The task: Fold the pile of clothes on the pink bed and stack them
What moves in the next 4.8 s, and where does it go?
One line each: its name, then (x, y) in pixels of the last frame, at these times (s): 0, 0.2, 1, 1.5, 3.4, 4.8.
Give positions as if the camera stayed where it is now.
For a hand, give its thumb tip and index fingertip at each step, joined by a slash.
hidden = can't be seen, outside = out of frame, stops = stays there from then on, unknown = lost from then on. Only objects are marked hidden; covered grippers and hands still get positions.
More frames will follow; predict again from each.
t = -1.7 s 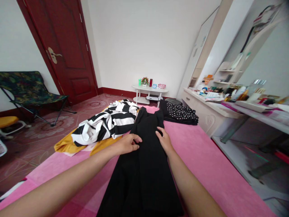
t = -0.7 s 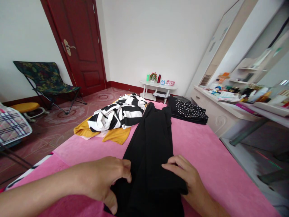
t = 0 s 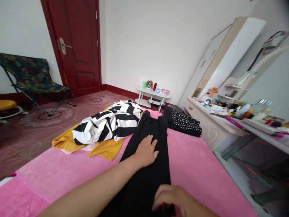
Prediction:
black top with gold neckline trim: (149, 166) (148, 161) (151, 150) (150, 151) (153, 170) (154, 161)
left hand: (158, 151)/(157, 140) (159, 153)/(158, 143) (155, 155)/(158, 149) (158, 154)/(153, 137) (142, 158)/(140, 150) (166, 147)/(165, 152)
right hand: (157, 210)/(152, 206) (166, 151)/(162, 148) (161, 119)/(162, 116) (164, 124)/(164, 123) (169, 169)/(164, 162) (177, 138)/(174, 133)

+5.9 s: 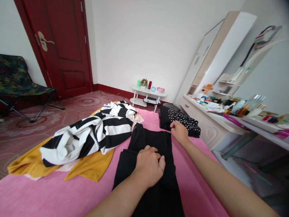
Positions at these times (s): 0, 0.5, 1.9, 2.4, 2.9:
black top with gold neckline trim: (148, 170) (148, 175) outside (146, 196) (151, 195)
left hand: (164, 157)/(162, 161) (163, 156)/(161, 159) outside/(134, 200) unknown
right hand: (174, 131)/(170, 129) (163, 136)/(165, 131) outside/(174, 196) (178, 152)/(173, 154) (166, 143)/(171, 137)

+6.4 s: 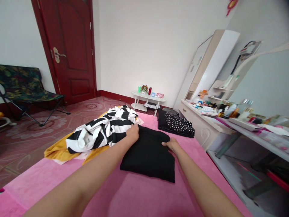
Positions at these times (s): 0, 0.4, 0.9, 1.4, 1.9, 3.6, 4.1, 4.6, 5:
black top with gold neckline trim: (149, 154) (148, 159) (149, 159) (158, 130) (157, 156) (156, 158) (157, 157) (168, 156) (177, 156)
right hand: (163, 140)/(165, 137) (152, 139)/(154, 136) (159, 136)/(168, 133) unknown

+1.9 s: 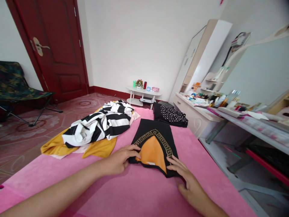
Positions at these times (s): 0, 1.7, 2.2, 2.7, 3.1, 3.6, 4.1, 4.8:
black top with gold neckline trim: (154, 145) (153, 147) (154, 146) (164, 145) (172, 143) (170, 144) (173, 136) (171, 117)
left hand: (125, 164)/(142, 161) (150, 133)/(151, 131) (144, 135)/(138, 136) (189, 181)/(182, 156) (162, 154)/(167, 153) (143, 130)/(146, 126) (138, 130)/(141, 126) (141, 131)/(144, 130)
right hand: (181, 185)/(167, 171) (163, 135)/(165, 132) (163, 136)/(167, 135) unknown

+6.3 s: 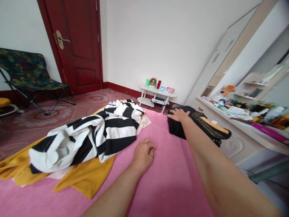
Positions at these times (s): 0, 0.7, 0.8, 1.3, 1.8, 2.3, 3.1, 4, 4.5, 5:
black and white striped garment: (90, 136) (90, 136) (90, 136) (90, 136) (90, 136) (90, 136) (116, 148) (173, 178) (167, 178) (159, 171)
left hand: (151, 152)/(157, 151) (151, 150)/(157, 150) (151, 150)/(157, 150) (151, 149)/(156, 149) (162, 170)/(161, 157) outside/(150, 207) (124, 119)/(123, 118) (171, 190)/(161, 160) (135, 150)/(140, 147) (90, 131)/(75, 112)
right hand: (168, 116)/(169, 113) (184, 123)/(182, 113) (179, 123)/(181, 113) (177, 169)/(177, 153) (180, 186)/(183, 170) (184, 191)/(185, 175) (190, 192)/(187, 179) (249, 210)/(214, 189) (207, 209)/(202, 196) (229, 209)/(215, 197)

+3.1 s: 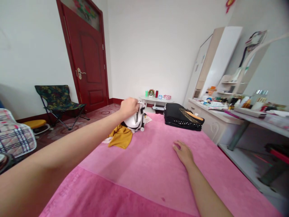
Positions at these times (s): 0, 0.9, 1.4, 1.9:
black and white striped garment: (135, 117) (164, 137) (160, 137) (157, 137)
left hand: (138, 105)/(136, 107) (161, 137)/(156, 127) (143, 125)/(145, 125) (126, 112)/(122, 105)
right hand: (174, 144)/(174, 142) (196, 140)/(186, 140) (178, 143)/(179, 142) (186, 139)/(183, 140)

